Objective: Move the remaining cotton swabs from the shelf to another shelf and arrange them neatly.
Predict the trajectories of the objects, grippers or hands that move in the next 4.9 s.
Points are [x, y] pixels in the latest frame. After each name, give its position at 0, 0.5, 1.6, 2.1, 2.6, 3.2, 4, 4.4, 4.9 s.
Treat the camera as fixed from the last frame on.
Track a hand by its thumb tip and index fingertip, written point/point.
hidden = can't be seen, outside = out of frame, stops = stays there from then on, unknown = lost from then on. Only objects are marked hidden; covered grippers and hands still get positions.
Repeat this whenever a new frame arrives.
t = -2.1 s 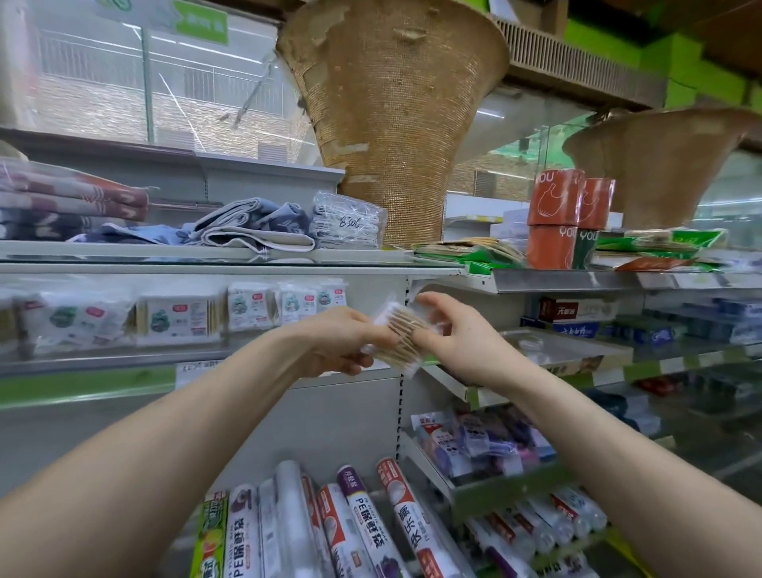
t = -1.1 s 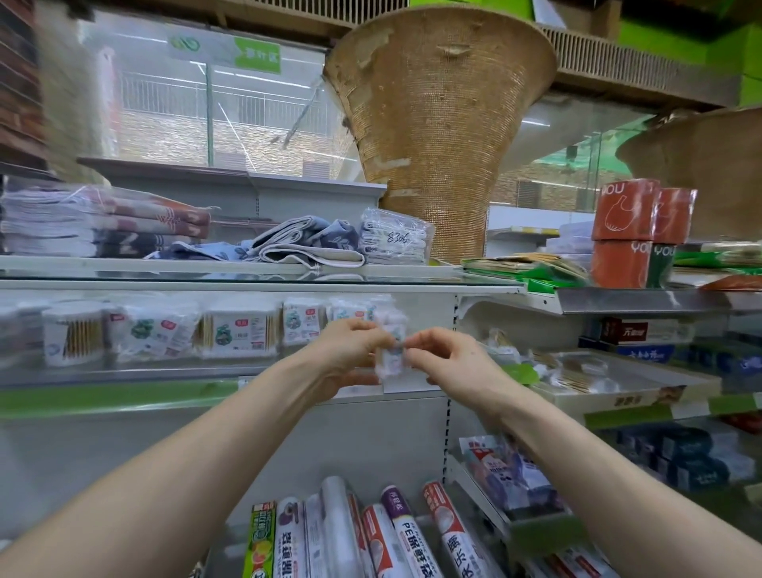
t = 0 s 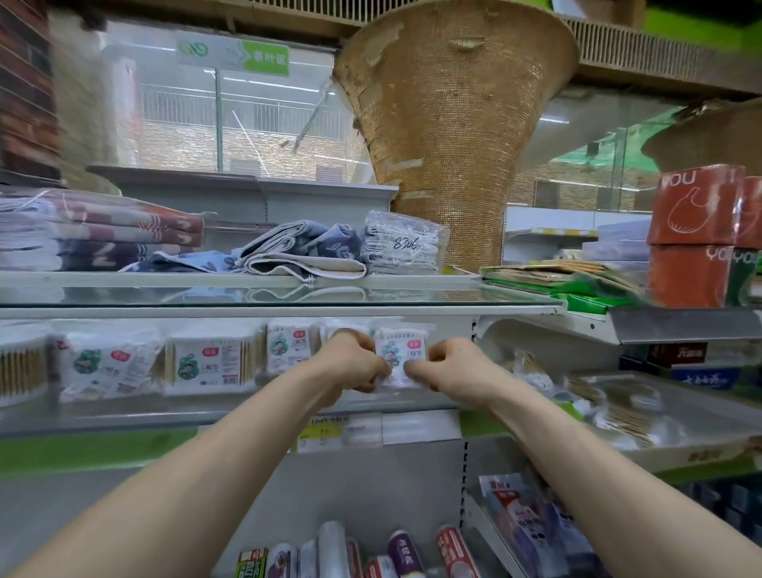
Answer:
small bag of cotton swabs: [401, 354] [400, 346] [388, 343] [384, 339] stops
small bag of cotton swabs: hidden hidden hidden hidden hidden [564, 407] [564, 407] [558, 400] [566, 364]
left hand: [388, 371]/[383, 368] [374, 356]/[377, 346] [368, 354]/[366, 351] [417, 357]/[412, 356] [502, 365]/[503, 372] [522, 348]/[521, 353] [504, 348]/[496, 351] [492, 351]/[486, 356] [527, 343]/[516, 352]
right hand: [405, 368]/[419, 381] [412, 353]/[411, 353] [387, 362]/[389, 354] [434, 355]/[430, 361] [558, 372]/[537, 376] [589, 416]/[545, 397] [577, 414]/[543, 394] [567, 414]/[546, 399] [575, 347]/[571, 356]

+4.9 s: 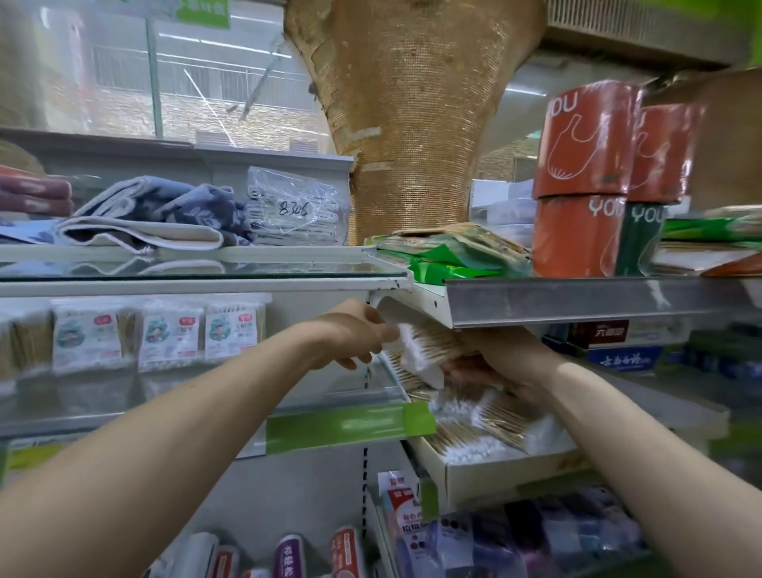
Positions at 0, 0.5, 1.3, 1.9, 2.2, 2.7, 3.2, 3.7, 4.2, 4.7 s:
small bag of cotton swabs: [433, 350] [343, 341] [292, 336] [302, 331] [312, 328] [311, 319] [307, 319] [299, 320] [303, 317] [294, 311]
left hand: [397, 325]/[389, 336] [325, 337]/[320, 325] [281, 336]/[286, 336] [290, 338]/[283, 343] [297, 338]/[283, 331] [271, 318]/[286, 324] [272, 323]/[286, 322] [265, 326]/[275, 326] [266, 328]/[275, 328] [328, 333]/[345, 328]
right hand: [452, 329]/[448, 340] [358, 322]/[358, 331] [332, 302]/[329, 315] [303, 337]/[308, 339] [320, 346]/[319, 343] [320, 328]/[319, 327] [314, 324]/[315, 336] [315, 326]/[315, 333] [313, 322]/[314, 320] [348, 332]/[347, 347]

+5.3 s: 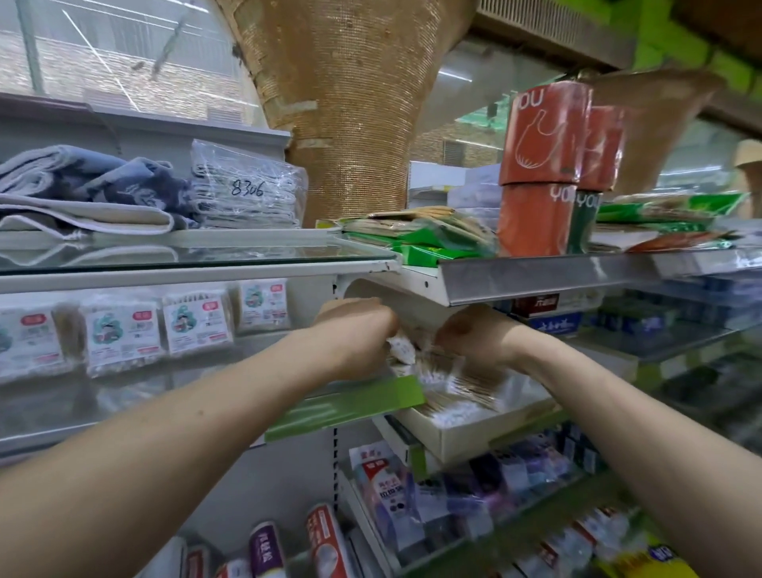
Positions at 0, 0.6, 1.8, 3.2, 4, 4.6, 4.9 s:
small bag of cotton swabs: [476, 384] [473, 382] [293, 348] [273, 335] [289, 317] [282, 306] [280, 308]
left hand: [383, 334]/[385, 328] [395, 332]/[392, 329] [271, 334]/[279, 324] [249, 357]/[251, 339] [267, 335]/[255, 329] [242, 308]/[258, 315] [247, 309]/[258, 309]
right hand: [437, 336]/[446, 352] [490, 406]/[475, 380] [307, 351]/[312, 318] [290, 305]/[296, 294] [301, 332]/[312, 344] [282, 315]/[292, 315] [282, 319]/[287, 322]

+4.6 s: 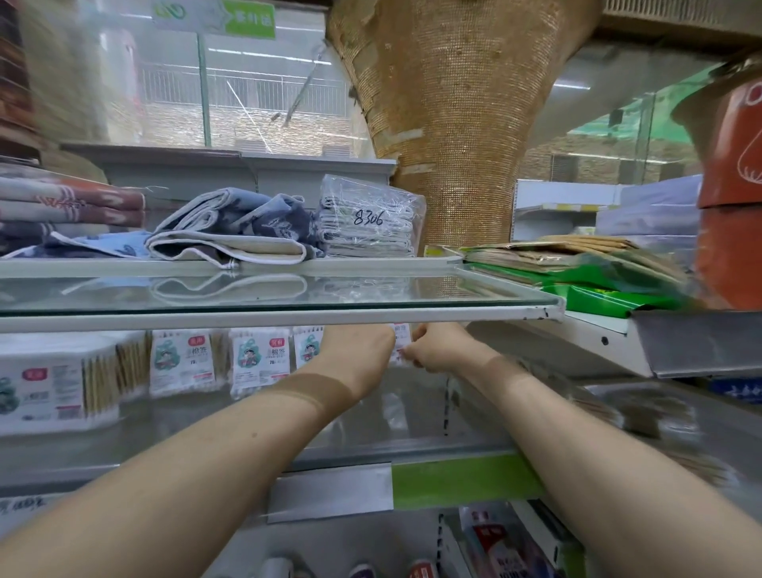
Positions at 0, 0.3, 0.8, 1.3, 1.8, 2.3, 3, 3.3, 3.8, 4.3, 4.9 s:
small bag of cotton swabs: [401, 341] [397, 342] [392, 341] [382, 337] stops
small bag of cotton swabs: [634, 511] [634, 511] [634, 511] [634, 511] [634, 511] [634, 511] [634, 511] [634, 511] [624, 500] [622, 408] [452, 387]
left hand: [364, 341]/[379, 349] [368, 342]/[377, 342] [355, 348]/[367, 352] [287, 364]/[294, 372] [295, 369]/[295, 369] [434, 368]/[426, 367] [612, 441]/[600, 446] [581, 415]/[582, 420] [538, 392]/[531, 400] [507, 378]/[512, 368] [394, 385]/[405, 349]
right hand: [401, 350]/[412, 352] [399, 354]/[403, 357] [409, 349]/[412, 337] [327, 375]/[309, 376] [326, 383]/[308, 379] [462, 394]/[442, 396] [656, 444]/[621, 443] [599, 481]/[615, 486] [576, 486]/[590, 466] [638, 386]/[632, 374] [485, 358]/[464, 341]

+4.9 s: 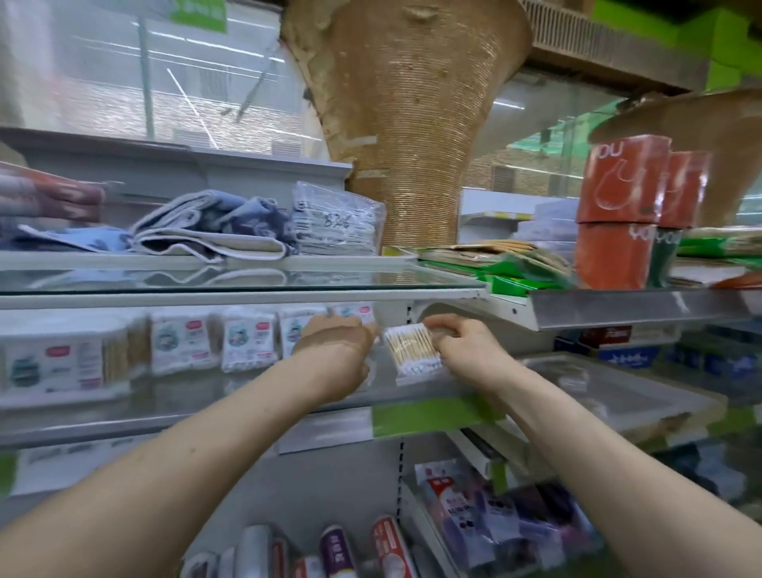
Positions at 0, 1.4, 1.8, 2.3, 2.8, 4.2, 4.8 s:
small bag of cotton swabs: [413, 352] [335, 344] [351, 345] [380, 334] [357, 331] stops
left hand: [368, 354]/[375, 328] [319, 342]/[320, 357] [337, 362]/[330, 365] [339, 338]/[336, 337] [333, 336]/[333, 333] [442, 364]/[441, 374] [540, 371]/[536, 377]
right hand: [437, 330]/[421, 320] [353, 312]/[348, 328] [353, 356]/[364, 359] [397, 338]/[398, 340] [373, 333]/[375, 341] [468, 374]/[460, 390] [585, 381]/[586, 390]

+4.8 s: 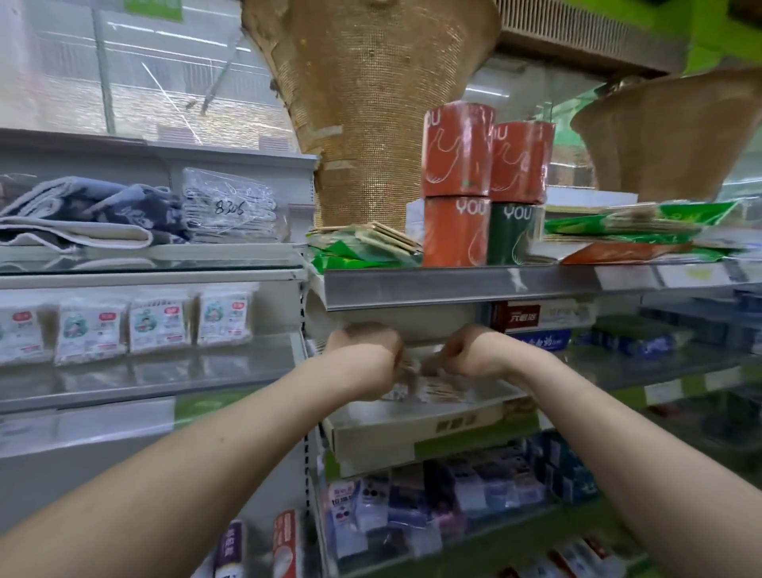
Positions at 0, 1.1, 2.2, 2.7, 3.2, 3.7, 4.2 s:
small bag of cotton swabs: [441, 387] [434, 365] [137, 518] outside outside [77, 482] [94, 369]
left hand: [386, 355]/[383, 362] [411, 360]/[393, 365] [61, 549]/[91, 570] outside outside [46, 499]/[83, 492] [82, 376]/[69, 394]
right hand: [437, 365]/[443, 374] [438, 346]/[443, 360] [140, 553]/[141, 522] outside outside/[75, 569] [94, 480]/[88, 530] [117, 382]/[142, 388]

